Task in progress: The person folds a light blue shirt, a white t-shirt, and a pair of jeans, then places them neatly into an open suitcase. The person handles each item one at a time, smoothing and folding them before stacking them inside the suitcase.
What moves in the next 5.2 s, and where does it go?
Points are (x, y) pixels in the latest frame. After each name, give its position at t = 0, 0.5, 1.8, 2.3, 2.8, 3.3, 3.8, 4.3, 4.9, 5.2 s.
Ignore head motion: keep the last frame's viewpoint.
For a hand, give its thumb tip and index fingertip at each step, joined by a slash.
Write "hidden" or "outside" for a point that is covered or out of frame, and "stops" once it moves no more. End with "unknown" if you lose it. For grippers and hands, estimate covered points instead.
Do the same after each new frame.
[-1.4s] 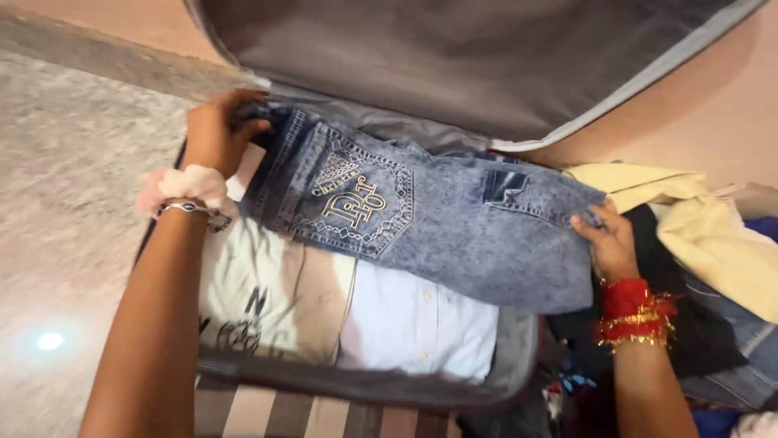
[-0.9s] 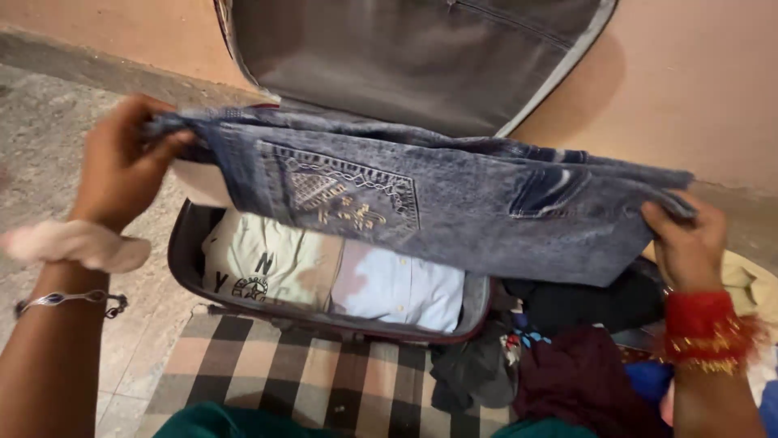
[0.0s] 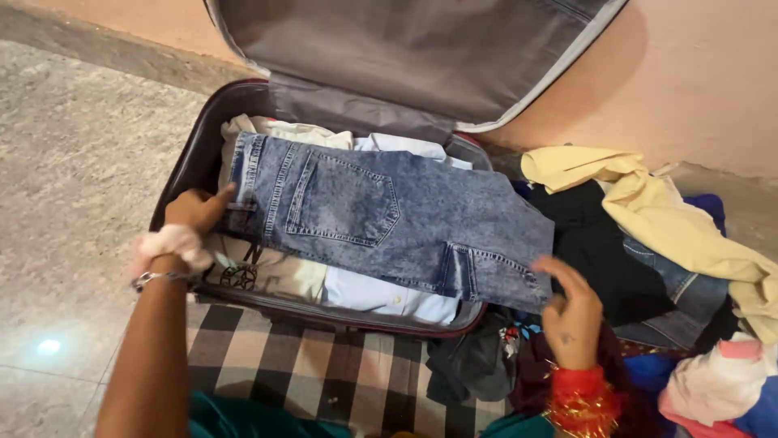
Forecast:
blue denim jeans: (395, 223) (391, 214) (476, 228) (474, 207) (310, 169) (297, 198) (290, 192) (278, 186) (283, 191) (272, 194)
left hand: (234, 192)/(213, 201) (243, 182)/(226, 179) (571, 301)/(542, 237) (469, 248)/(476, 202) (221, 74)/(213, 86) (256, 208)/(210, 207) (225, 207)/(197, 197) (346, 181)/(302, 147) (316, 187)/(301, 161) (313, 177)/(314, 164)
right hand: (564, 304)/(541, 266) (417, 178)/(407, 168) (556, 263)/(541, 265) (534, 231)/(522, 211) (376, 209)/(382, 179) (337, 206)/(343, 192) (326, 212)/(334, 199) (357, 172)/(361, 142) (372, 144)/(380, 134) (353, 146)/(368, 127)

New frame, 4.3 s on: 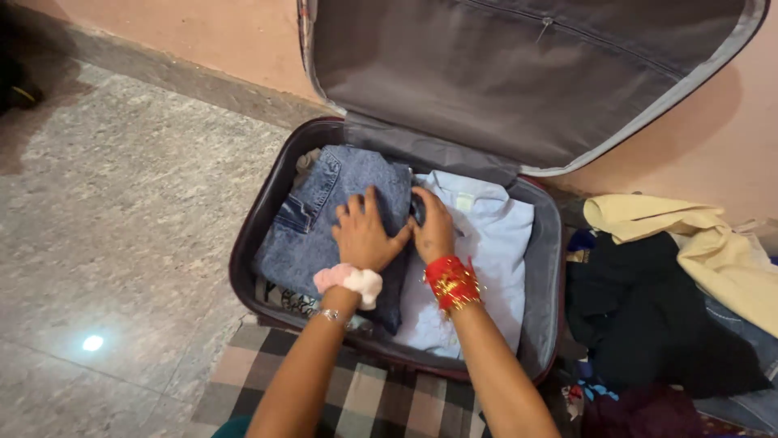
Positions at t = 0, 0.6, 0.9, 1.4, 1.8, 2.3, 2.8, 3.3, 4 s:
blue denim jeans: (338, 227) (341, 231) (332, 235) (338, 232) (336, 230) (342, 226) (347, 233) stops
left hand: (401, 227)/(363, 193) (371, 229)/(360, 204) (371, 221)/(372, 209) (361, 217)/(337, 207) (359, 221)/(336, 210) (350, 218)/(335, 210) (373, 226)/(362, 216) (315, 226)/(301, 215) (289, 280)/(311, 242)
right hand: (411, 217)/(417, 190) (425, 190)/(433, 181) (408, 193)/(423, 176) (377, 186)/(390, 167) (402, 172)/(415, 159) (417, 170)/(426, 164) (421, 175)/(436, 169) (379, 276)/(390, 270) (386, 254)/(389, 246)

